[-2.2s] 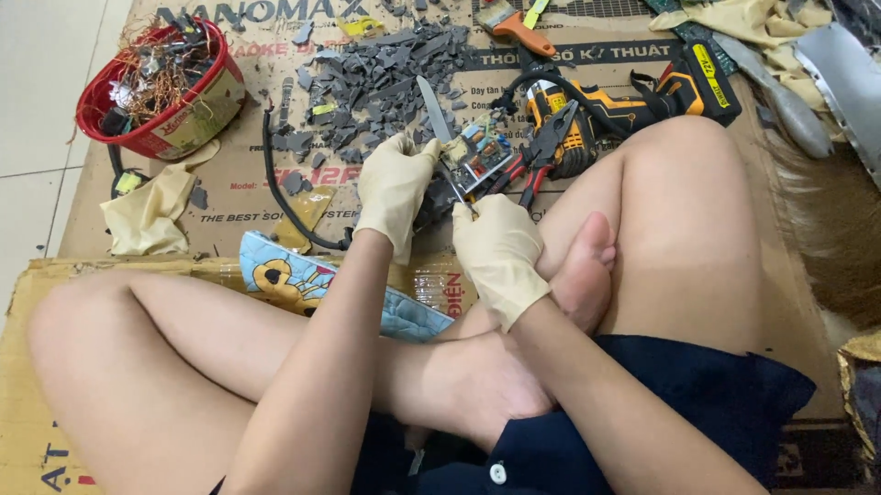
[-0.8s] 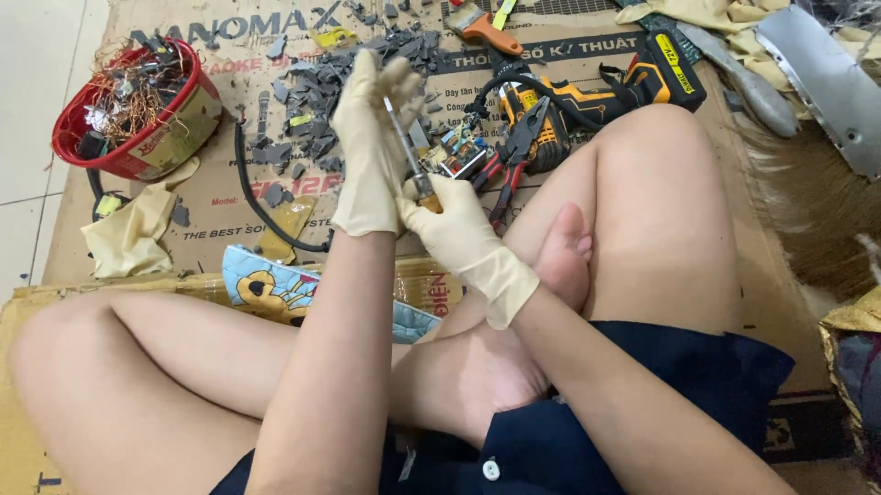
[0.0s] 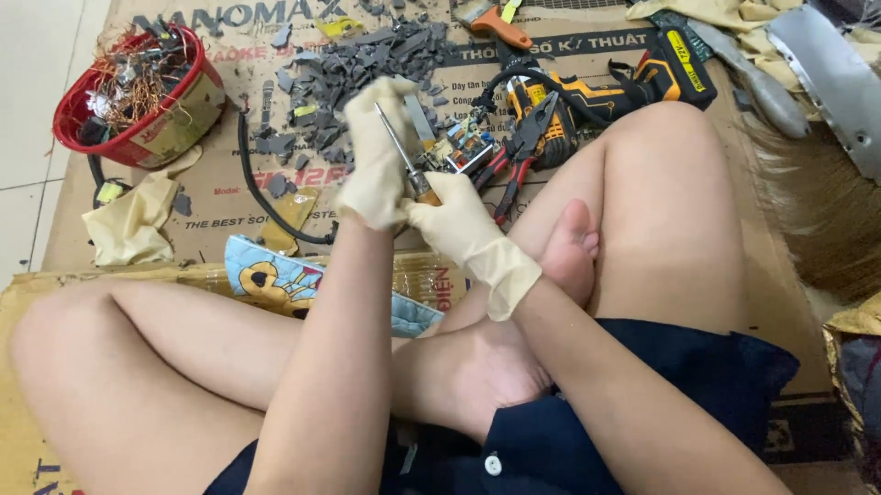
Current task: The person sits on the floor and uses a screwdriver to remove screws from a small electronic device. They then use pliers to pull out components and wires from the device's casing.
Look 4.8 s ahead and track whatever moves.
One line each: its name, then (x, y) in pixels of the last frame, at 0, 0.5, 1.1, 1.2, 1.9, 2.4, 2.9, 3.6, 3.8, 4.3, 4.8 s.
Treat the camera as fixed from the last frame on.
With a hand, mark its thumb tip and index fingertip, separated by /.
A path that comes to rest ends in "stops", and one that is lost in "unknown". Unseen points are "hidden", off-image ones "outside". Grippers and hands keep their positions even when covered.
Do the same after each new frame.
screwdriver with amber handle: (410, 168) (515, 104) (468, 107) (471, 111) (498, 129) (473, 156) (467, 187) (443, 184) (456, 203) (465, 203) (440, 194)
circuit board in metal casing with cables: (447, 162) (447, 162) (447, 162) (447, 162) (447, 162) (428, 184) (423, 178) (404, 180) (409, 178) (418, 177) (401, 187)
left hand: (357, 81)/(374, 75) (456, 196)/(457, 211) (444, 170)/(448, 213) (448, 179)/(448, 216) (440, 192)/(453, 204) (404, 186)/(377, 181) (428, 216)/(397, 189) (432, 216)/(406, 183) stops
right hand: (400, 206)/(403, 207) (515, 63)/(469, 46) (477, 68)/(443, 76) (469, 70)/(441, 78) (490, 91)/(460, 119) (470, 158)/(471, 176) (473, 189)/(467, 191) (444, 181)/(460, 192) (450, 201)/(466, 211) (458, 208)/(471, 213) (445, 189)/(459, 202)

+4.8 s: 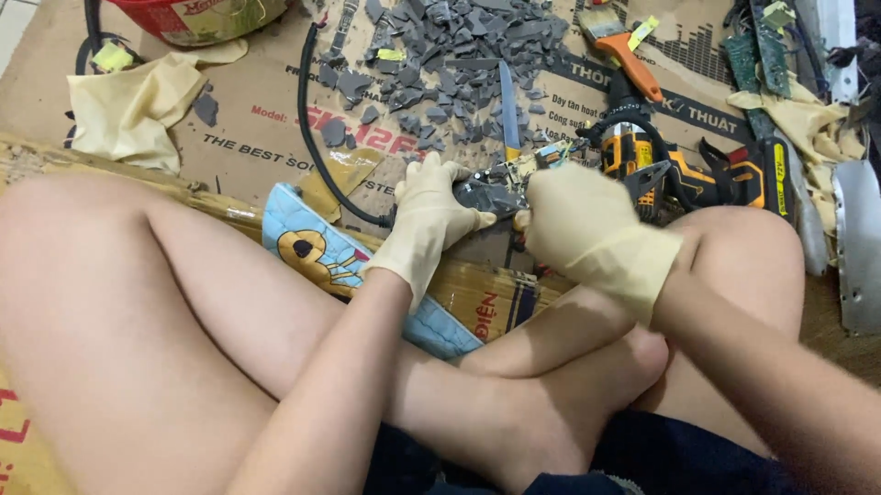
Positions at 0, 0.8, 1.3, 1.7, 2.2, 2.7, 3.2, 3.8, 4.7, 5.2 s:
screwdriver with amber handle: (530, 210) (561, 233) (562, 210) (556, 216) (544, 220) (531, 232) (538, 254) (523, 227) (594, 207) (585, 201)
circuit board in metal casing with cables: (497, 191) (521, 187) (524, 191) (523, 189) (515, 193) (516, 190) (529, 186) (534, 191) (563, 182) (560, 182)
left hand: (491, 222)/(466, 177) (477, 189)/(471, 176) (493, 238)/(472, 183) (496, 239)/(472, 183) (501, 244)/(474, 180) (498, 240)/(473, 183) (503, 232)/(476, 176) (505, 234)/(477, 178) (526, 206)/(538, 175) (529, 179)/(520, 179)
right hand: (539, 209)/(547, 227) (569, 244)/(573, 239) (579, 213)/(584, 215) (574, 221)/(589, 224) (546, 221)/(562, 230) (532, 232)/(553, 247) (533, 261)/(530, 268) (523, 238)/(523, 242) (605, 215)/(575, 219) (595, 210)/(565, 215)

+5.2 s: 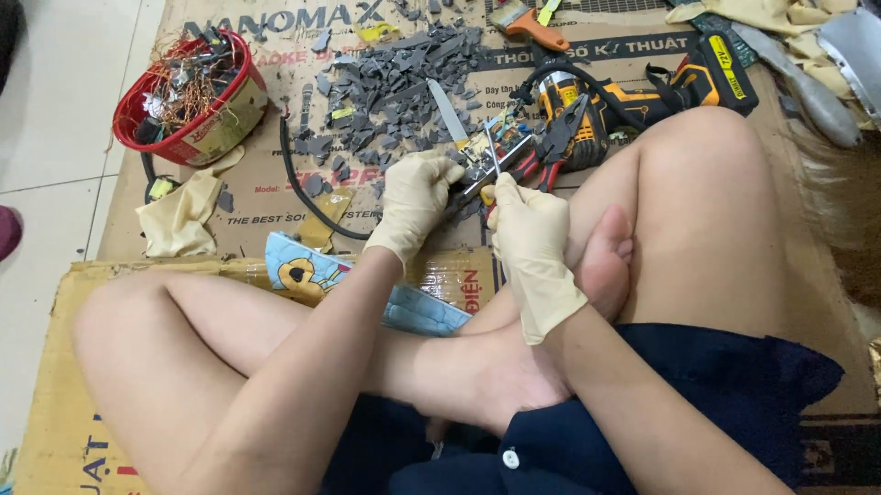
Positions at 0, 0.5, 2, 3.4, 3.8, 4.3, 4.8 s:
screwdriver with amber handle: (498, 173) (486, 177) (473, 210) (464, 206) (479, 233) (480, 218) (463, 193)
circuit board in metal casing with cables: (472, 165) (457, 184) (456, 183) (443, 185) (456, 178) (458, 176) (442, 191)
left hand: (462, 173)/(457, 176) (406, 177)/(334, 125) (458, 233)/(432, 188) stops
right hand: (507, 177)/(489, 190) (498, 182)/(480, 196) (478, 209)/(486, 216) (464, 210)/(481, 212) (477, 238)/(484, 249) (480, 229)/(495, 239) (469, 200)/(488, 199)

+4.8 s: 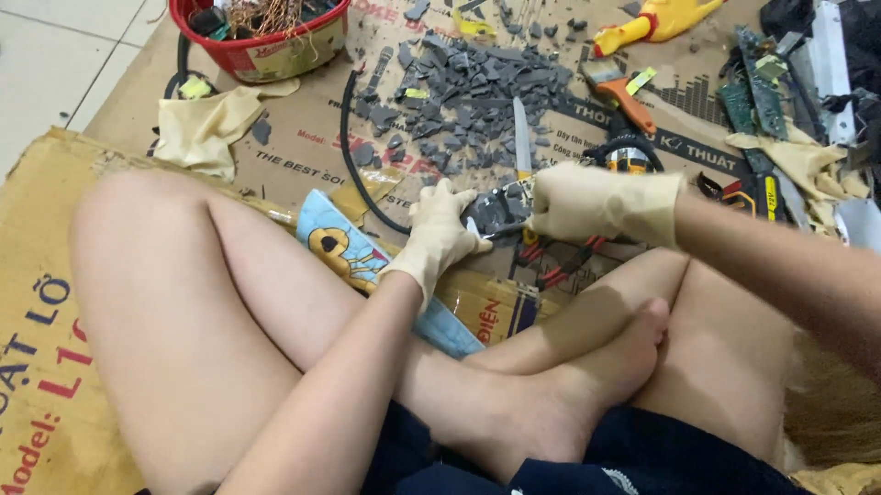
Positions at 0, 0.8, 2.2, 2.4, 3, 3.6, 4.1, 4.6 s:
screwdriver with amber handle: (529, 220) (556, 230) (514, 259) (503, 252) (499, 252) (502, 248) stops
circuit board in metal casing with cables: (501, 209) (529, 208) (514, 213) (515, 209) (510, 194) (516, 191) (520, 187) (521, 196)
left hand: (490, 249)/(475, 199) (494, 251)/(480, 200) (476, 235)/(464, 202) (476, 238)/(461, 200) (478, 230)/(458, 209) (484, 228)/(463, 206) (489, 201)/(476, 208) (450, 183)/(452, 189)
right hand: (534, 229)/(549, 234) (563, 246)/(552, 251) (514, 265)/(512, 275) (504, 262)/(507, 275) (497, 253)/(499, 271) (498, 256)/(516, 262) (496, 248)/(509, 255) (497, 247)/(504, 254)

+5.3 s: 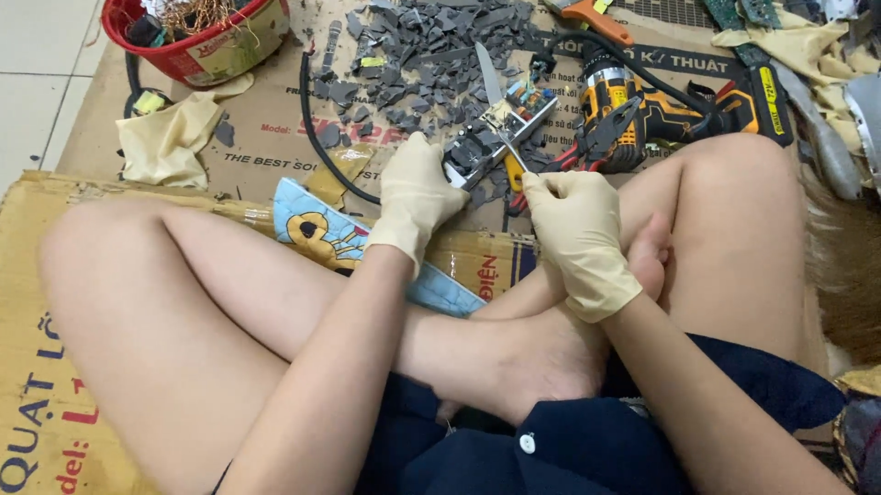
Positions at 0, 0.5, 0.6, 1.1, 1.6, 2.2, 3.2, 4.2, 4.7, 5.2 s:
screwdriver with amber handle: (527, 170) (525, 176) (523, 179) (514, 188) (515, 141) (492, 137) (520, 203) (580, 165) (566, 173) (560, 176)
circuit board in metal casing with cables: (489, 139) (484, 160) (484, 160) (487, 164) (478, 170) (476, 173) (484, 171) (500, 176) stops
left hand: (456, 191)/(440, 172) (458, 201)/(436, 171) (457, 205)/(436, 167) (466, 214)/(442, 169) (460, 217)/(437, 174) (463, 217)/(439, 177) (471, 218)/(435, 180) (492, 205)/(499, 188) (493, 189)/(492, 187) (487, 170)/(491, 186)
right hand: (527, 187)/(525, 195) (540, 182)/(535, 185) (536, 181)/(533, 184) (527, 194)/(527, 194) (531, 150)/(546, 159) (513, 139)/(533, 132) (517, 208)/(527, 212) (586, 174)/(573, 179) (569, 181)/(560, 185) (563, 184)/(556, 195)

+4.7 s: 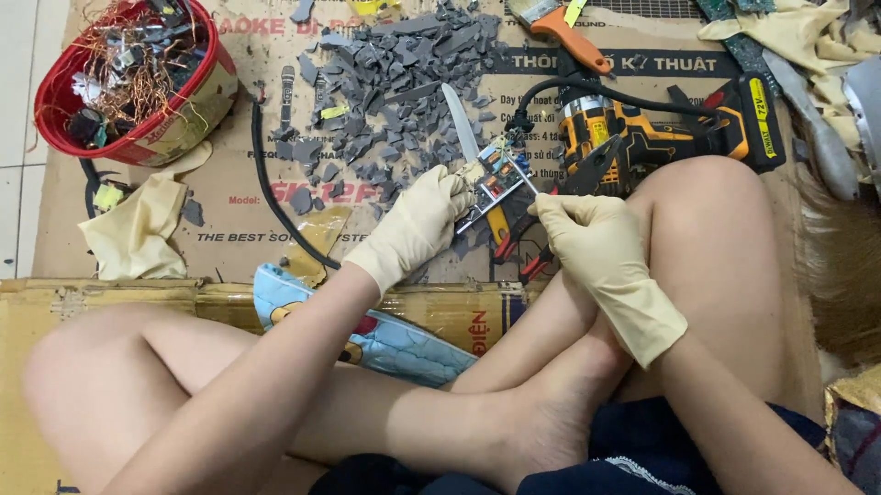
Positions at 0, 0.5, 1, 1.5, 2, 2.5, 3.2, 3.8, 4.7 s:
screwdriver with amber handle: (538, 194) (533, 197) (526, 218) (509, 224) (499, 228) (468, 200) (490, 239) (514, 224) (503, 209)
circuit board in metal casing with cables: (479, 190) (471, 193) (457, 201) (455, 203) (452, 200) (448, 202) (461, 200) (462, 193) (451, 200)
left hand: (467, 209)/(466, 206) (457, 190)/(463, 208) (423, 197)/(398, 171) (433, 208)/(421, 205) (428, 209)/(417, 208) (428, 208)/(416, 206) (437, 209)/(424, 209) (456, 204)/(460, 199) (412, 194)/(399, 191)
right hand: (542, 203)/(534, 208) (537, 207)/(531, 217) (528, 231)/(529, 230) (526, 233)/(522, 229) (501, 232)/(513, 245) (469, 209)/(486, 213) (490, 249)/(490, 255) (515, 241)/(514, 239) (509, 217)/(507, 213)

